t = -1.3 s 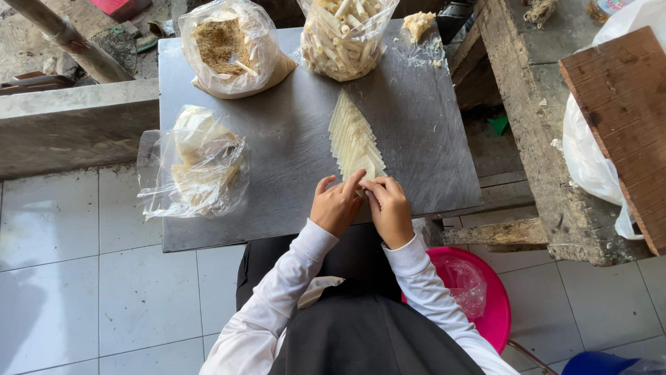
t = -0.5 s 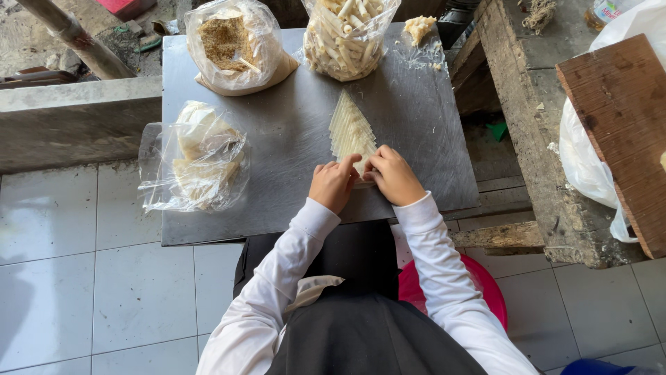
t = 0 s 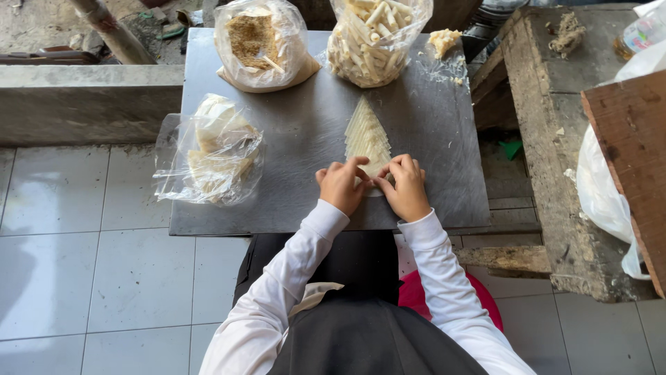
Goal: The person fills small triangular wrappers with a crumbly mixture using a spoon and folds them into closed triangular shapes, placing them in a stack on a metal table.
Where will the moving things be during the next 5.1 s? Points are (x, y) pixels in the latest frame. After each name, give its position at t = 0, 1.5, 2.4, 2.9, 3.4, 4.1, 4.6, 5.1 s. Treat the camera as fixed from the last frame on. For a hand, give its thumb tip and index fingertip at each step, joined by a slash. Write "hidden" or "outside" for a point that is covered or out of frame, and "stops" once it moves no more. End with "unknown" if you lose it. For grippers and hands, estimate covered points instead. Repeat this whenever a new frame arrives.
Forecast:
triangular pastry wrapper: (371, 173) (375, 171) (373, 158) (370, 155) (362, 37) hidden hidden hidden
left hand: (368, 182)/(366, 163) (369, 178)/(360, 156) (367, 161)/(371, 142) (369, 157)/(369, 138) (376, 45)/(363, 21) (348, 103)/(366, 92) (348, 105)/(365, 91) (362, 98)/(363, 87)
right hand: (376, 181)/(382, 177) (379, 178)/(387, 170) (394, 169)/(377, 152) (401, 169)/(395, 150) (399, 162)/(397, 148) stops

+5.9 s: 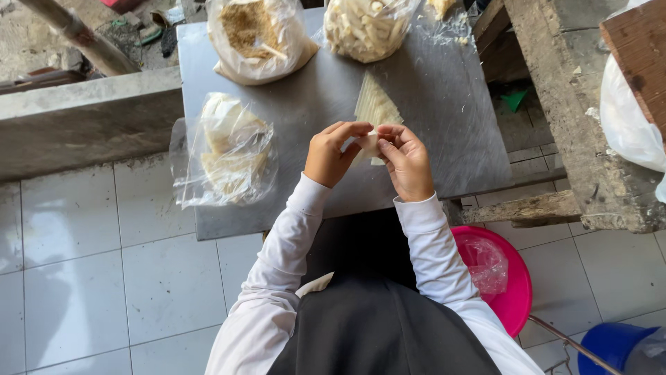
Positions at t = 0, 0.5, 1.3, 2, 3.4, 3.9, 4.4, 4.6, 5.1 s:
triangular pastry wrapper: (367, 144) (337, 162) (346, 152) (337, 145) stops
small white plastic spoon: (272, 51) (272, 51) (272, 51) (272, 51) (269, 40) (321, 54) (357, 152) (359, 151) (369, 134)
left hand: (358, 144)/(367, 124) (329, 146)/(331, 131) (342, 136)/(351, 128) (332, 126)/(314, 106) (321, 169)/(308, 145) (324, 170)/(307, 144) (322, 167)/(307, 141) (323, 164)/(308, 138) (326, 154)/(314, 129)
right hand: (383, 141)/(381, 130) (425, 158)/(429, 149) (518, 160)/(537, 160) (347, 142)/(348, 133) (290, 40)/(287, 35) (345, 58)/(339, 52) (388, 152)/(381, 147) (386, 152)/(380, 147) (402, 141)/(396, 134)

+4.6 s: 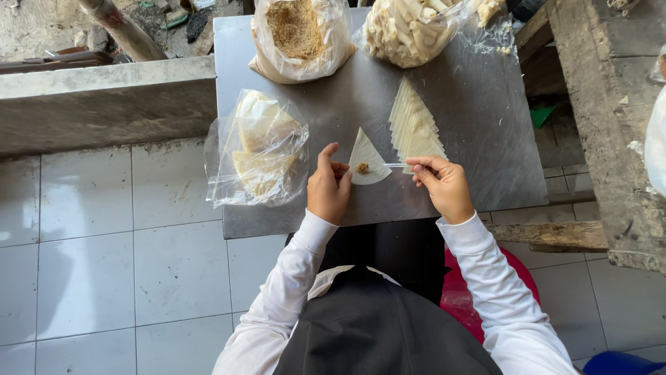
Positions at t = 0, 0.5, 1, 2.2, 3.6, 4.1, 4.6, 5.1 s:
triangular pastry wrapper: (366, 161) (366, 161) (366, 161) (365, 152) (360, 150) (362, 152) (361, 149) (362, 147)
small white plastic spoon: (389, 166) (405, 153) (294, 35) stops
left hand: (348, 173)/(335, 146) (352, 163)/(343, 137) (355, 168)/(355, 143) (358, 171)/(358, 145) (359, 167)/(357, 155) (357, 163)/(355, 148) (356, 161)/(355, 145) (354, 152)/(354, 141)
right hand: (414, 167)/(408, 161) (434, 159)/(429, 151) (361, 65)/(372, 42) (372, 173)/(370, 166) (367, 167)/(371, 162) (368, 167)/(372, 160) (369, 161)/(371, 155) (366, 154)/(370, 148)

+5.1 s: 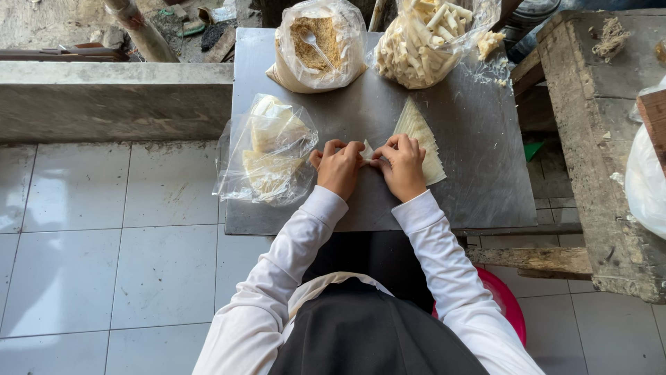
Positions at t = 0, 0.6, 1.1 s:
triangular pastry wrapper: (368, 155) (365, 144) (412, 101)
left hand: (360, 160)/(361, 149) (360, 127)/(355, 107) (407, 105)/(402, 84)
right hand: (371, 163)/(375, 157) (369, 120)/(380, 112) (518, 189)/(519, 190)

